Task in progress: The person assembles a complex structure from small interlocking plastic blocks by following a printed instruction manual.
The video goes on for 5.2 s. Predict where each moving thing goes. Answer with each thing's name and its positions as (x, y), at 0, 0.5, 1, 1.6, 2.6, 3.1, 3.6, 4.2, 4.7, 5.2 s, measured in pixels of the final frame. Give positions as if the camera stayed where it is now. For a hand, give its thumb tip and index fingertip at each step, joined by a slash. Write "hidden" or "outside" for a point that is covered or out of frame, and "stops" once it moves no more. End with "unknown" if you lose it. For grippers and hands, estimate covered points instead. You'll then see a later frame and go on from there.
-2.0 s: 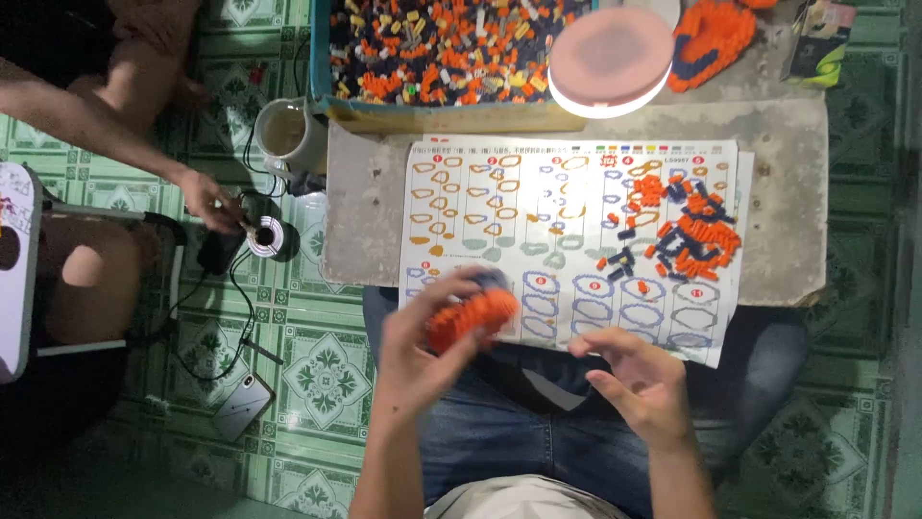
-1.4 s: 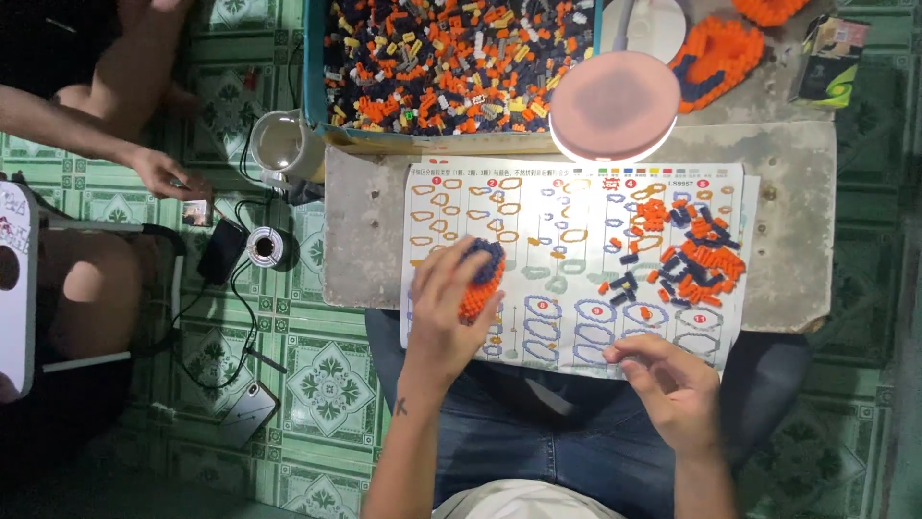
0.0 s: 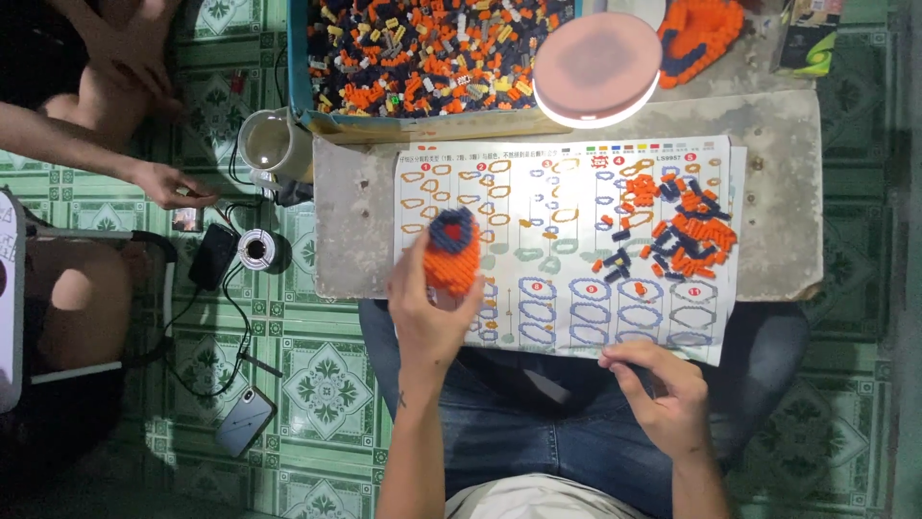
orange block model with navy cuff: (452, 252) (441, 248) (429, 248) (431, 240) (443, 233) (656, 124) (672, 69) (656, 96) stops
hollow orange block model with navy arc: (697, 37) (697, 37) (697, 37) (697, 37) (718, 65) (865, 315) (842, 367) (536, 372) (511, 355) (516, 334)
left hand: (478, 280)/(427, 231) (464, 291)/(405, 233) (461, 286)/(398, 240) (464, 275)/(400, 227) (470, 272)/(412, 222) (669, 170)/(627, 87) (666, 116)/(635, 21) (522, 420)/(518, 331) (511, 394)/(480, 333) (511, 370)/(480, 298)
right hand: (611, 373)/(608, 355) (623, 377)/(618, 359) (633, 374)/(626, 357) (735, 147)/(739, 99) (710, 112)/(739, 67) (845, 365)/(841, 290) (827, 417)/(830, 336) (551, 422)/(552, 359) (557, 391)/(561, 358) (558, 366)/(569, 332)

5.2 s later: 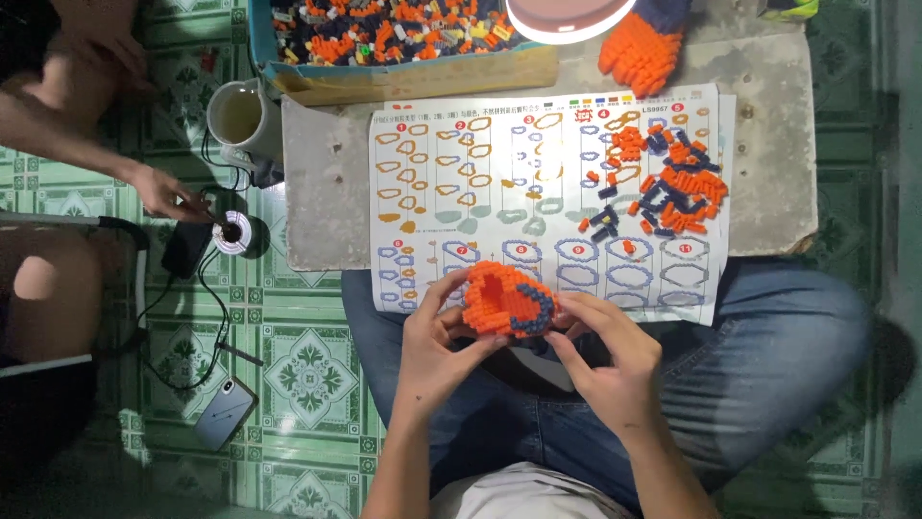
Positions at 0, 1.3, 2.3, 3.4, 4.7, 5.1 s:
hollow orange block model with navy arc: (507, 301) (519, 280) (521, 280) (398, 194) (394, 186) (394, 186)
left hand: (503, 345)/(469, 271) (524, 321)/(476, 265) (523, 322)/(475, 261) (412, 234)/(339, 186) (600, 195)/(607, 182) (626, 159)/(622, 140)
right hand: (551, 337)/(562, 300) (568, 298)/(569, 269) (563, 305)/(571, 272) (628, 260)/(630, 227) (696, 214)/(701, 199) (728, 175)/(718, 147)

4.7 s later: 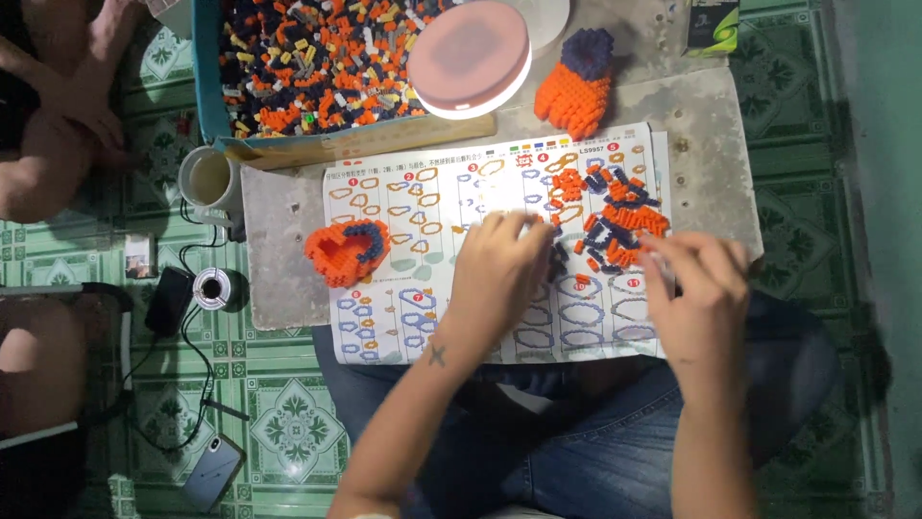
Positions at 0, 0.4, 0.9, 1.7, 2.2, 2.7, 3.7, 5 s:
left hand: (547, 243)/(551, 230) (571, 205)/(563, 188) (540, 279)/(543, 272) (480, 337)/(476, 315) (483, 336)/(473, 319) (484, 343)/(471, 324) (482, 351)/(474, 329) (494, 329)/(488, 315)
right hand: (642, 255)/(643, 241) (665, 217)/(653, 190) (586, 227)/(594, 217) (499, 335)/(495, 324) (497, 341)/(491, 327) (496, 346)/(493, 330) (499, 350)/(491, 338) (504, 332)/(492, 327)

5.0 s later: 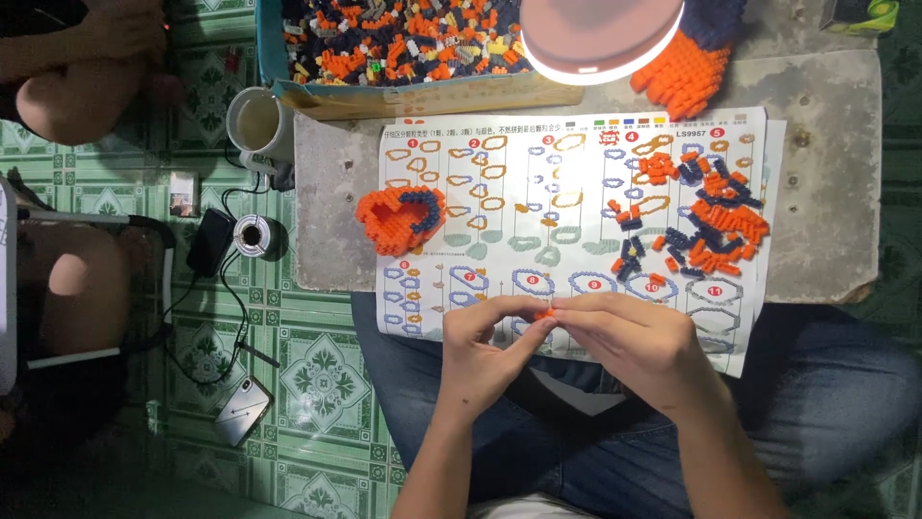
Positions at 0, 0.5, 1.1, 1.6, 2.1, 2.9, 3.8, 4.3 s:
small orange brick strip: (547, 313) (538, 300) (523, 294) (538, 304) (539, 302) (542, 302) (546, 307) (539, 301)
left hand: (554, 319)/(552, 304) (536, 320)/(530, 309) (528, 315)/(519, 295) (542, 331)/(533, 307) (543, 330)/(533, 308) (546, 328)/(536, 308) (536, 328)/(530, 311) (535, 319)/(532, 289)
right hand: (566, 324)/(554, 317) (612, 208)/(618, 202) (584, 275)/(576, 268) (565, 320)/(558, 301) (558, 320)/(554, 305) (555, 318)/(553, 306) (562, 322)/(558, 301) (548, 321)/(545, 304)

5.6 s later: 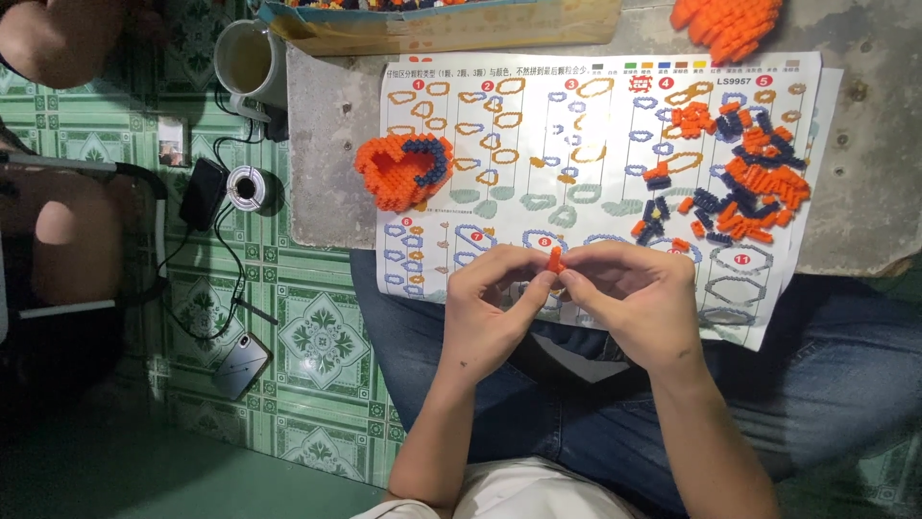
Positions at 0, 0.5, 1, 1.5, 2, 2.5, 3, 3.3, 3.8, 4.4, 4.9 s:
left hand: (554, 279)/(554, 259) (547, 285)/(552, 266) (545, 286)/(549, 266) (541, 283)/(544, 266) (541, 283)/(542, 274) (553, 290)/(551, 269) (557, 279)/(549, 255) (562, 281)/(553, 254) (565, 283)/(555, 253) (569, 285)/(561, 257) (567, 285)/(562, 259)
right hand: (564, 279)/(564, 259) (555, 288)/(554, 259) (571, 277)/(561, 266) (569, 283)/(561, 269) (598, 264)/(591, 258) (691, 212)/(690, 195) (577, 266)/(569, 258) (577, 273)/(574, 252) (573, 268)/(570, 248) (569, 271)/(571, 252) (565, 274)/(571, 258)

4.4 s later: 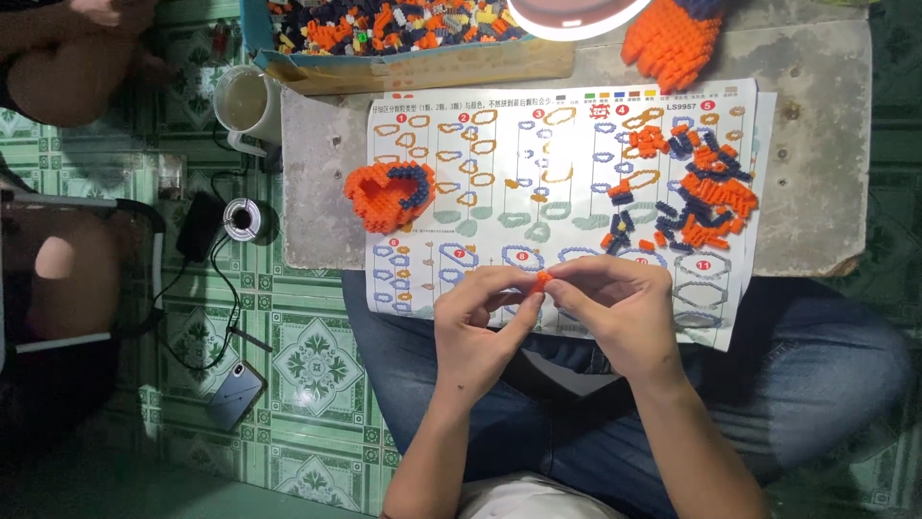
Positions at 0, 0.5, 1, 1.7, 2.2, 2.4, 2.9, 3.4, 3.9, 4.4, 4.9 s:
small orange brick strip: (540, 281) (542, 283) (541, 280) (545, 290) (541, 295) (536, 294) (527, 288) (512, 279) (508, 281) (518, 285) (525, 285)
tiny orange brick: hidden hidden hidden hidden hidden hidden hidden hidden hidden (571, 279) (545, 292)
left hand: (547, 299)/(539, 274) (545, 300)/(539, 276) (542, 295)/(539, 274) (538, 296)/(540, 281) (541, 301)/(545, 289) (537, 303)/(539, 286) (534, 299)/(530, 277) (519, 297)/(511, 262) (517, 297)/(505, 268) (529, 303)/(516, 270) (538, 299)/(524, 269)
right hand: (548, 287)/(549, 269) (544, 290)/(550, 275) (544, 285)/(544, 269) (545, 300)/(548, 282) (553, 303)/(553, 286) (731, 220)/(734, 213) (729, 224)/(736, 212) (728, 228)/(741, 206) (662, 253)/(682, 234) (577, 288)/(572, 273) (554, 293)/(548, 284)

